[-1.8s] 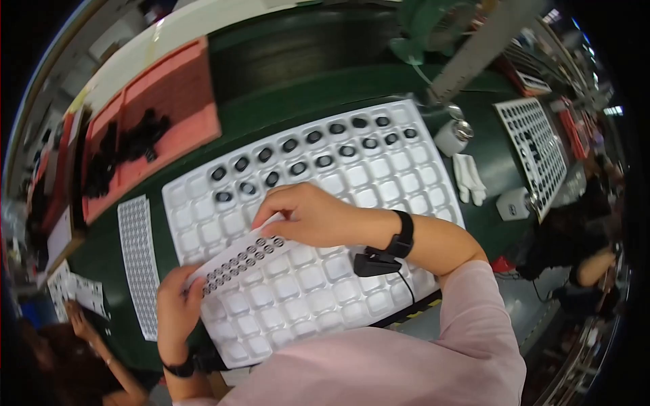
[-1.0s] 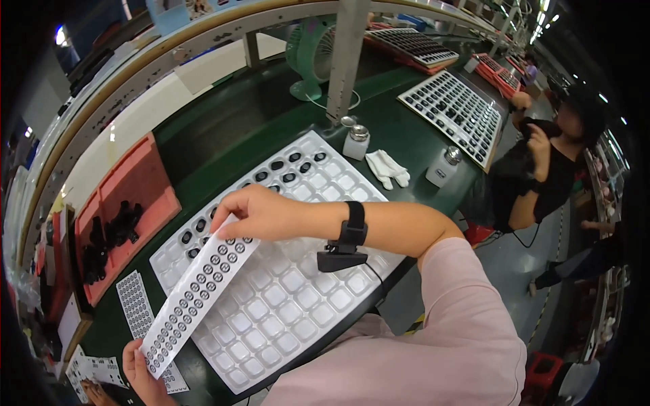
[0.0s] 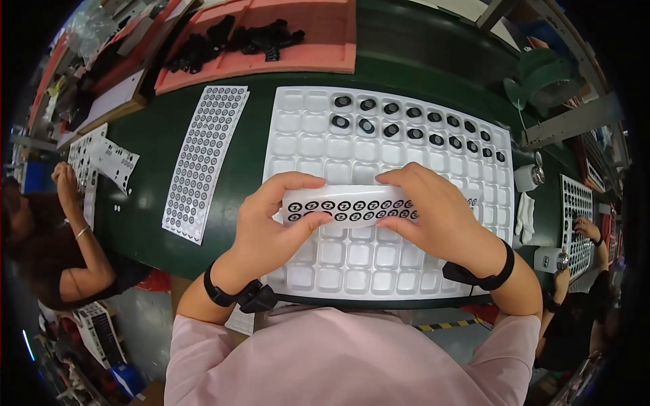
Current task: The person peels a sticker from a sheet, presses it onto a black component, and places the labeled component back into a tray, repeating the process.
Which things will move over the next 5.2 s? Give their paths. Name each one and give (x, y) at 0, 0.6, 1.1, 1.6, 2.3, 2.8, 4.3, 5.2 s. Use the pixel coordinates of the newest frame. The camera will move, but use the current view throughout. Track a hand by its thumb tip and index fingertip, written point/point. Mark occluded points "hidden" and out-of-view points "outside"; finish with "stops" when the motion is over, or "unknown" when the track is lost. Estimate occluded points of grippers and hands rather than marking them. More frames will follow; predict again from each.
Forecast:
white strip of round stickers: (384, 206) (372, 225) (378, 235) (372, 242) (370, 237) (355, 246) (381, 245) (375, 241)
left hand: (323, 217)/(319, 185) (330, 235)/(322, 214) (349, 243)/(346, 223) (341, 244)/(326, 229) (367, 239)/(357, 224) (352, 240)/(347, 225) (377, 239)/(359, 229) (342, 242)/(320, 223)
right hand: (388, 228)/(385, 184) (394, 233)/(391, 216) (378, 242)/(376, 213) (391, 259)/(396, 231) (382, 252)/(388, 232) (402, 265)/(398, 233) (404, 242)/(406, 223) (426, 244)/(439, 238)

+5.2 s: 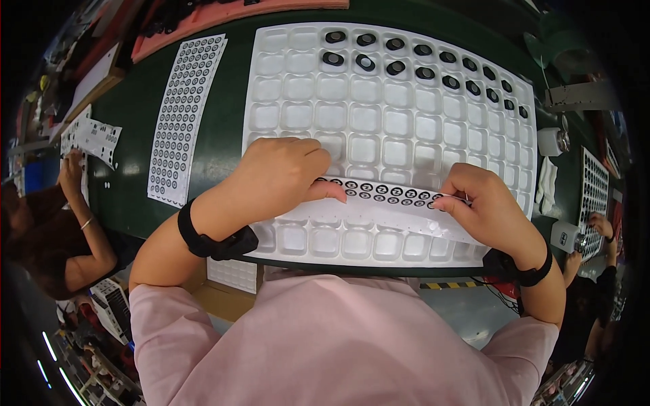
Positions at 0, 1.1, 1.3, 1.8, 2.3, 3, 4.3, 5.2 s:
white strip of round stickers: (378, 198) (385, 197) (349, 197) (360, 203) (385, 203) (425, 172) (452, 136) (410, 140)
left hand: (338, 199)/(311, 177) (335, 199)/(335, 185) (338, 199)/(337, 188) (288, 205)/(290, 200) (270, 187)/(268, 187) (279, 135)/(270, 144) (331, 116)/(326, 118) (345, 127)/(348, 122)
right hand: (438, 204)/(454, 197) (384, 202)/(385, 181) (365, 203)/(376, 195) (432, 197)/(437, 193) (490, 209)/(491, 207) (507, 182)/(505, 188) (347, 118)/(351, 105) (372, 125)/(374, 109)

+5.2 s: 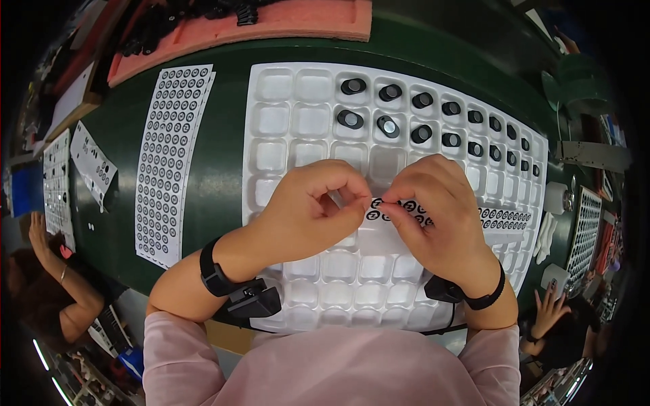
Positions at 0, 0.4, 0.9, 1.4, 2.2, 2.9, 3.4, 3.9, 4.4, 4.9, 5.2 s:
white strip of round stickers: (427, 219) (430, 218) (430, 220) (427, 222) (426, 220) (432, 212) (464, 226) stops
black oval component: (350, 120) (350, 120) (350, 120) (350, 120) (350, 120) (350, 120) (349, 119) (366, 107) (411, 172) (416, 184) (416, 184)
round black logo sticker: (377, 203) (380, 209) (379, 215) (379, 206) (380, 203) (380, 196) (385, 174) (394, 168) (429, 179) (422, 187) (421, 186)
left hand: (361, 207)/(365, 203) (363, 213)/(369, 210) (365, 216)/(367, 215) (369, 204)/(370, 205) (371, 201)/(373, 203) (368, 190)/(369, 192) (336, 129)/(341, 113) (357, 127)/(356, 98) (398, 188)/(403, 152) (397, 195)/(407, 163) unknown
right hand: (391, 207)/(398, 198) (391, 213)/(398, 204) (390, 217)/(402, 213) (392, 211)/(402, 204) (391, 210)/(400, 210) (396, 200)/(404, 194) (395, 177)/(402, 174) (400, 169)/(404, 168) (435, 172)/(436, 170) (428, 188)/(431, 185) (427, 188)/(431, 185)

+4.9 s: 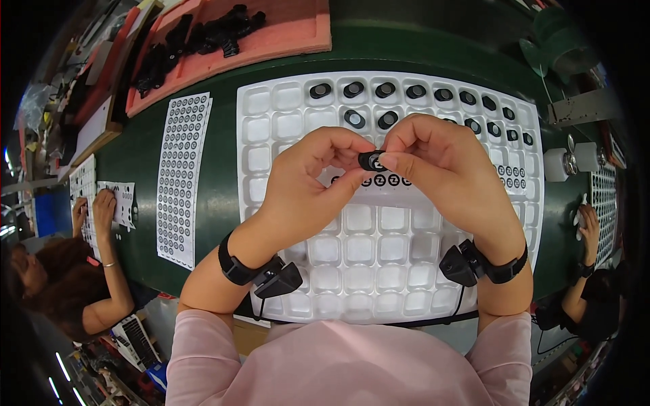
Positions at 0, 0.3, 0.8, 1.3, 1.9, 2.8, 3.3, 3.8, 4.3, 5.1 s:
white strip of round stickers: (421, 191) (421, 191) (421, 191) (421, 191) (421, 191) (421, 191) (421, 191) (421, 191) (395, 180) (405, 179)
black oval component: (374, 161) (374, 161) (374, 162) (373, 163) (373, 162) (311, 114) (280, 89) (260, 40) stops
round black logo sticker: (377, 161) (376, 161) (377, 162) (376, 163) (349, 141) (311, 114) (280, 89) (260, 40) stops
right hand: (390, 164)/(393, 161) (389, 165)/(392, 161) (388, 165)/(392, 160) (386, 164)/(393, 160) (374, 164)/(378, 166) (383, 146)/(378, 137) (380, 160)/(381, 154) (383, 153)/(382, 148) (375, 167)/(374, 154) (376, 177)/(378, 168)

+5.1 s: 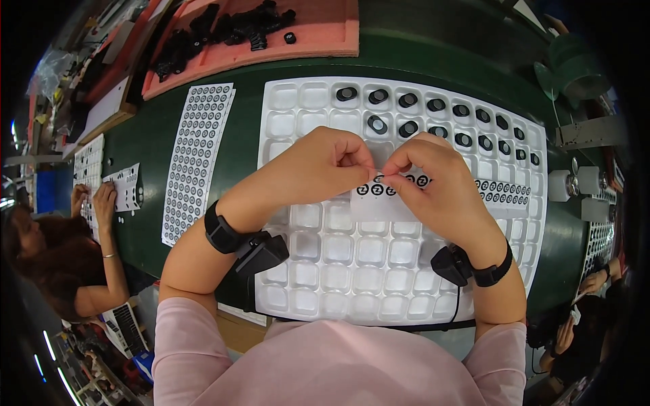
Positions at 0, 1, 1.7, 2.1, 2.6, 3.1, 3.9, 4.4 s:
white strip of round stickers: (425, 187) (435, 197) stops
black oval component: (346, 93) (351, 92) (398, 167) (400, 171) (400, 173) (400, 174) (403, 169) (388, 152)
round black logo sticker: (379, 178) (387, 157) (405, 171) (401, 172) (402, 174) (400, 174) (393, 160) (388, 152)
left hand: (367, 177)/(368, 179) (348, 104)/(340, 89) (387, 180)/(385, 155) (387, 186)/(386, 158) (388, 187)/(388, 160) (385, 186)/(387, 161) (385, 182)/(386, 161) (378, 166)/(380, 141)
right hand: (394, 182)/(397, 175) (402, 165)/(405, 157) (412, 172)/(413, 168) (413, 175)/(414, 170) (412, 176)/(415, 169) (413, 174)/(416, 169) (402, 169)/(396, 169) (404, 162)/(387, 149)

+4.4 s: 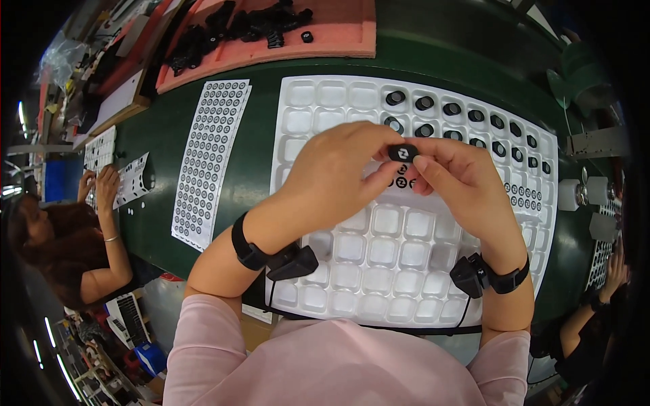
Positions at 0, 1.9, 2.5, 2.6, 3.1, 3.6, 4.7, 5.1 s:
white strip of round stickers: (432, 196) (442, 185) (440, 186) (440, 184) (449, 198) stops
black oval component: (403, 153) (310, 38) stops
black oval component: (394, 125) (394, 125) (394, 125) (394, 125) (394, 125) (404, 131) (421, 166) (421, 166)
round black logo sticker: hidden (406, 180) (403, 175) (403, 174) (401, 169) (416, 158) (419, 166) (420, 166)
left hand: (393, 168)/(396, 142) (394, 179)/(394, 179) (390, 175)/(388, 176) (387, 173)/(386, 171) (384, 125)/(390, 111) (397, 144)/(395, 116) unknown
right hand: (419, 164)/(402, 151) (416, 186)/(420, 169) (414, 182)/(418, 174) (413, 182)/(418, 174) (412, 175)/(418, 169) (426, 163)/(432, 159) (430, 167)/(434, 166) (431, 168)/(434, 167)

